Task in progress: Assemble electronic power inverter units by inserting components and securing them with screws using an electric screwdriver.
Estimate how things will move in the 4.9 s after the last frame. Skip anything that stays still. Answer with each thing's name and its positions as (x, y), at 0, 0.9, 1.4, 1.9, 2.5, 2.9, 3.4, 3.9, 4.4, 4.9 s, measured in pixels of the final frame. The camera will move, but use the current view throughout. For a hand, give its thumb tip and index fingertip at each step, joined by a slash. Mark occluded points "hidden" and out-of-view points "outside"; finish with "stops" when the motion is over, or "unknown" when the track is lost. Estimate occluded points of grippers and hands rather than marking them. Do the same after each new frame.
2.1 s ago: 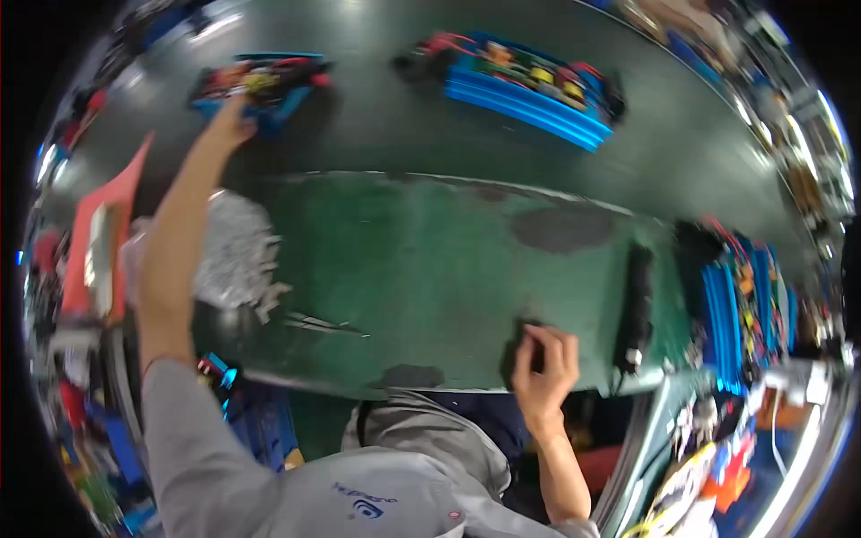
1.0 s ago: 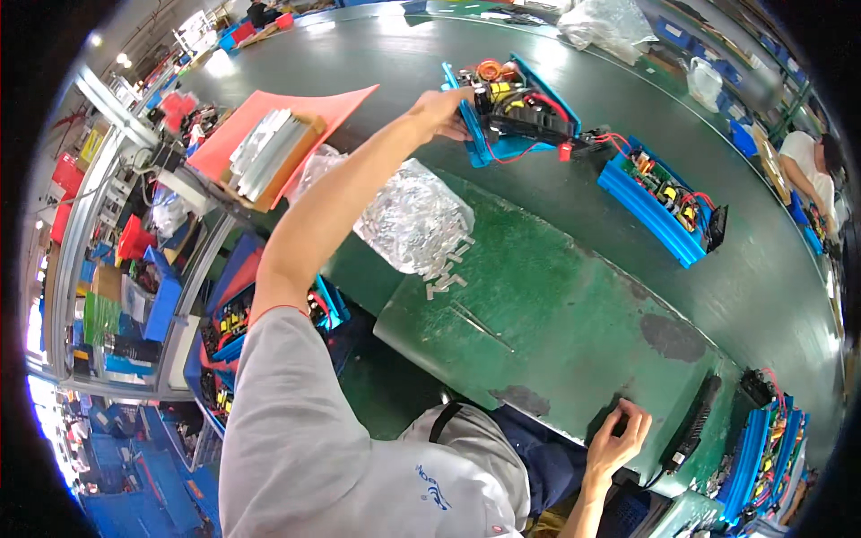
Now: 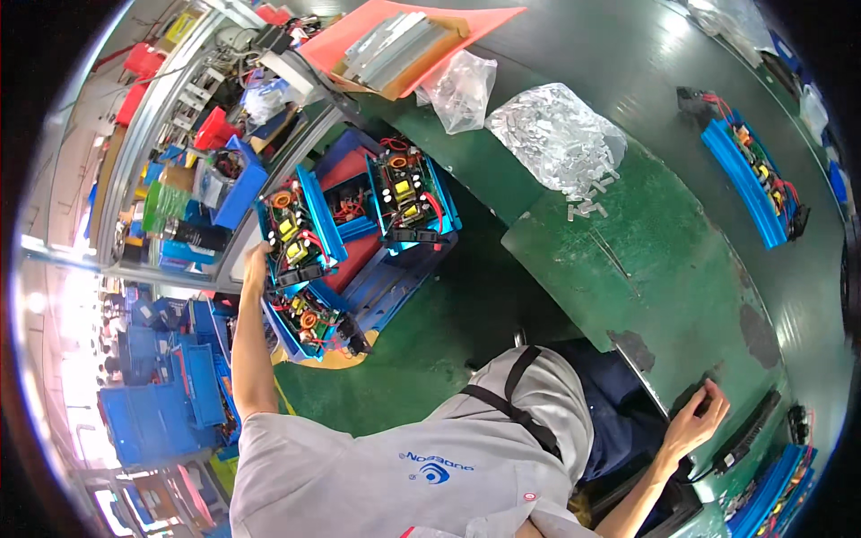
blue open power inverter with wired end panels: (772, 490) (772, 490) (772, 490) (792, 463) (812, 368) (736, 308) (739, 322) (734, 323) (716, 333) (719, 336)
right hand: (703, 389)/(707, 382) (768, 438)/(779, 433) (769, 484)/(783, 482) (769, 474)/(783, 476) (787, 428)/(804, 425) (740, 381)/(746, 376) (739, 388)/(749, 367) (605, 412)/(627, 388) (643, 436)/(695, 422) (674, 454)/(689, 444)

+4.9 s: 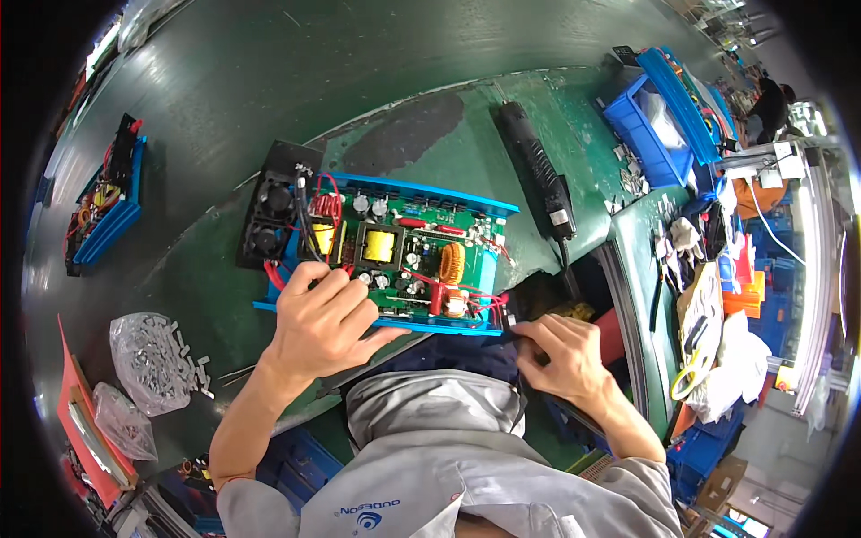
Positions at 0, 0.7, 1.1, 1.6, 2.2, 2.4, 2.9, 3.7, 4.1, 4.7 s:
blue open power inverter with wired end panels: (393, 253) (385, 254) (386, 205) (383, 221) stops
metal tweezers: (238, 374) (238, 374) (238, 374) (262, 355) hidden hidden hidden hidden (358, 353) (356, 293)
left hand: (391, 331)/(354, 321) (397, 325)/(359, 328) (416, 277)/(392, 270) (246, 365)/(239, 353) (223, 394)/(222, 390) (178, 385)/(176, 384) (150, 388)/(143, 389) (377, 366)/(368, 353) (370, 336)/(402, 321) (391, 307)/(387, 285)
right hand: (525, 345)/(520, 328) (507, 349)/(517, 311) (580, 152)/(562, 130) (552, 222)/(558, 203) (471, 227)/(472, 181) (463, 246)/(461, 200) (492, 279)/(502, 252) (422, 370)/(409, 339) (453, 338)/(459, 325) (457, 311)/(449, 296)

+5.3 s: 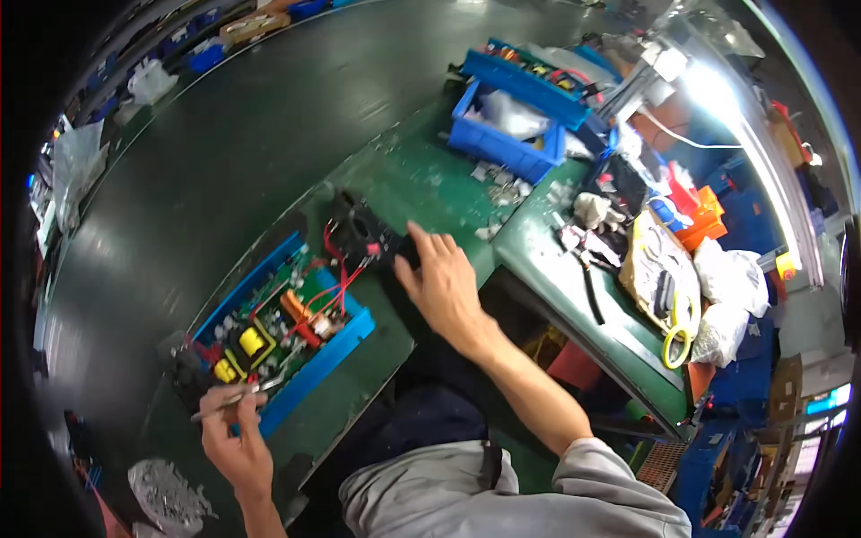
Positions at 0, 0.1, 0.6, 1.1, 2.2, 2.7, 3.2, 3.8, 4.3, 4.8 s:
metal tweezers: (235, 399) (236, 392) (219, 366) (221, 366) (221, 367) (230, 373) (292, 419) (296, 428) (322, 443) (310, 462)
black electric screwdriver: (404, 252) (404, 252) (393, 417) (367, 425) (371, 426) (382, 431) (412, 436) (408, 441) (393, 453) (390, 465)
small metal clamp plate: (276, 381) (275, 372) hidden hidden hidden hidden (302, 360) (306, 357) hidden hidden
left hand: (239, 396)/(238, 392) (243, 386)/(240, 384) (247, 367)/(239, 354) (254, 364)/(242, 352) (258, 364)/(246, 351) (263, 367)/(257, 365) (293, 389)/(275, 376) (285, 397)/(277, 387) (300, 403)/(293, 376) (302, 407)/(293, 384)
right hand: (400, 265)/(415, 224) (404, 271)/(422, 230) (418, 463)/(417, 433) (389, 467)/(388, 437) (406, 433)/(391, 434) (415, 413)/(383, 457) (443, 421)/(418, 468) (430, 479)/(417, 471) (416, 492)/(412, 481) (421, 499)/(406, 491)

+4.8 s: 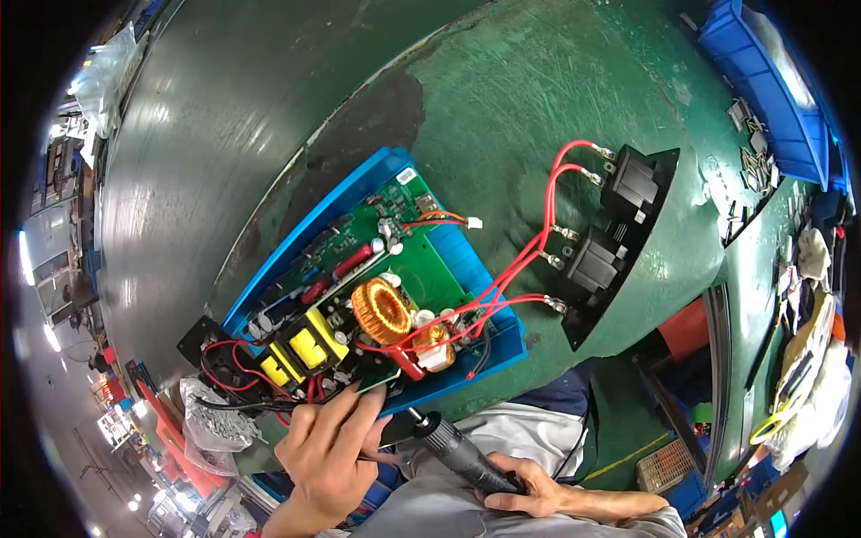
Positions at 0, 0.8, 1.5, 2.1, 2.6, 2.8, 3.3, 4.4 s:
metal tweezers: (377, 457) (386, 462) (333, 471) (284, 476) (269, 406) stops
black electric screwdriver: (464, 455) (473, 458) (706, 287) (619, 326) (619, 326) (619, 326) (619, 326) (579, 407)
left hand: (378, 418)/(370, 392) (371, 406)/(375, 381) (265, 393)/(249, 374) (253, 419)/(201, 419) (283, 402)/(257, 392) (297, 417)/(270, 407) (369, 410)/(345, 394) (219, 389)/(211, 383)
right hand: (480, 505)/(470, 481) (514, 455)/(449, 476) (688, 340)/(698, 306) (340, 400)/(286, 361) (309, 350)/(340, 344) (331, 342)/(357, 325) (582, 361)/(583, 351) (564, 433)/(572, 408)

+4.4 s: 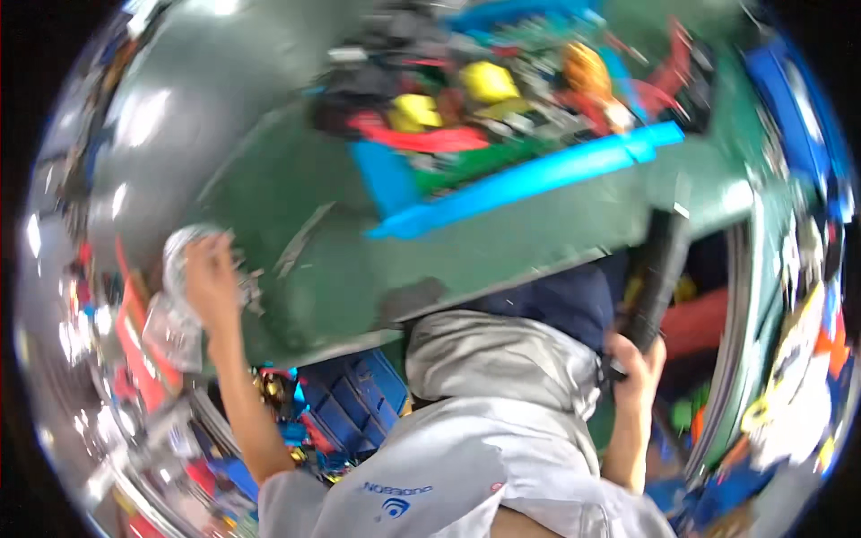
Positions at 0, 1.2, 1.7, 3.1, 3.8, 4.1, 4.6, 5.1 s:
black electric screwdriver: (652, 289) (525, 322) (511, 324) (535, 328) (553, 312) (568, 313) (557, 306) (538, 323)
small metal clamp plate: hidden hidden hidden hidden hidden (385, 159) (459, 157) (486, 178)
left hand: (219, 245)/(210, 238) (325, 180)/(329, 156) (404, 198)/(407, 189) (402, 247)/(410, 205) (204, 242)/(200, 236) (351, 173)/(350, 145) (443, 148)/(452, 143) (450, 194)/(452, 179)
right hand: (617, 340)/(618, 324) (505, 356)/(521, 320) (545, 344)/(506, 367) (588, 348)/(530, 350) (565, 351)/(543, 321) (553, 350)/(543, 317) (562, 332)/(529, 317) (567, 340)/(505, 361)

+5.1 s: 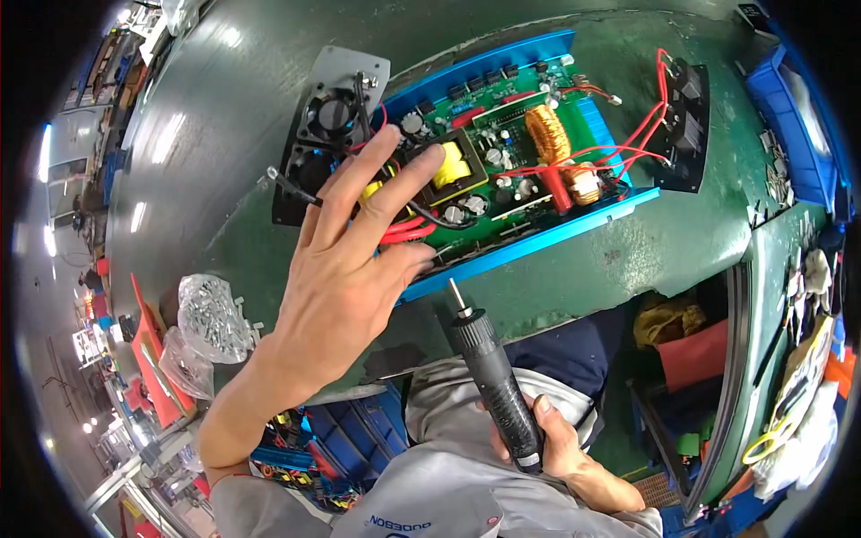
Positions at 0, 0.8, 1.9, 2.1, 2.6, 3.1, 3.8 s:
black electric screwdriver: (498, 387) (500, 387) (582, 364) (556, 359) (508, 353) (508, 363) (520, 379)
left hand: (408, 270)/(407, 258) (409, 266)/(406, 256) (250, 301)/(242, 287) (232, 302)/(226, 296) (339, 254)/(346, 232) (421, 217)/(430, 212) (434, 257)/(445, 242)
right hand: (540, 394)/(482, 411) (543, 397)/(480, 408) (611, 392)/(570, 377) (582, 393)/(553, 371) (545, 396)/(529, 361) (561, 384)/(511, 367) (575, 389)/(503, 396)

